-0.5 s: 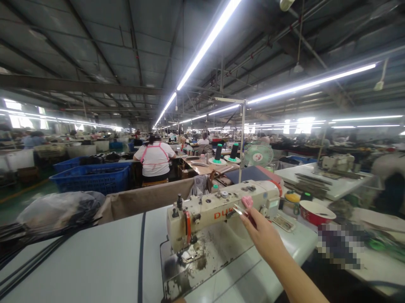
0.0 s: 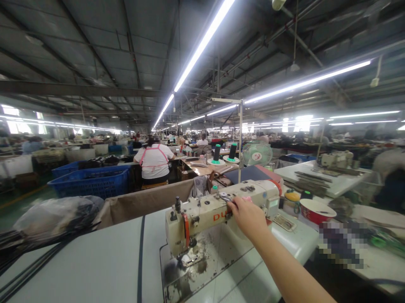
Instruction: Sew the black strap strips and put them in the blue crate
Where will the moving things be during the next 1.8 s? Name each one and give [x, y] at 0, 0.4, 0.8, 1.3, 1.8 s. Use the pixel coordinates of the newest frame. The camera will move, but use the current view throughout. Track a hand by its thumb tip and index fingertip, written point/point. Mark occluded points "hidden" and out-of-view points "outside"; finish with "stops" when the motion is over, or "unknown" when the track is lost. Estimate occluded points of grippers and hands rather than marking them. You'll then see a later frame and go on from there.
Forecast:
metal thread snips: [227, 199] [228, 206] [208, 298] outside outside
round silver bobbin: hidden hidden [181, 274] [179, 273] [157, 284]
right hand: [231, 202]/[234, 206] [231, 207]/[234, 214] [209, 296]/outside outside [238, 284]/outside

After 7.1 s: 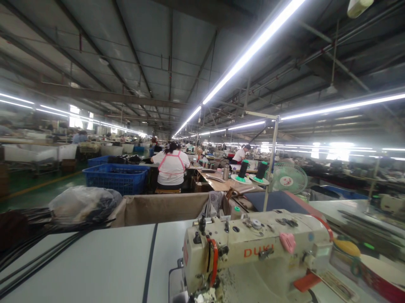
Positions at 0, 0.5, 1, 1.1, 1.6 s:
black strap strip: [147, 278] [147, 278] outside outside outside

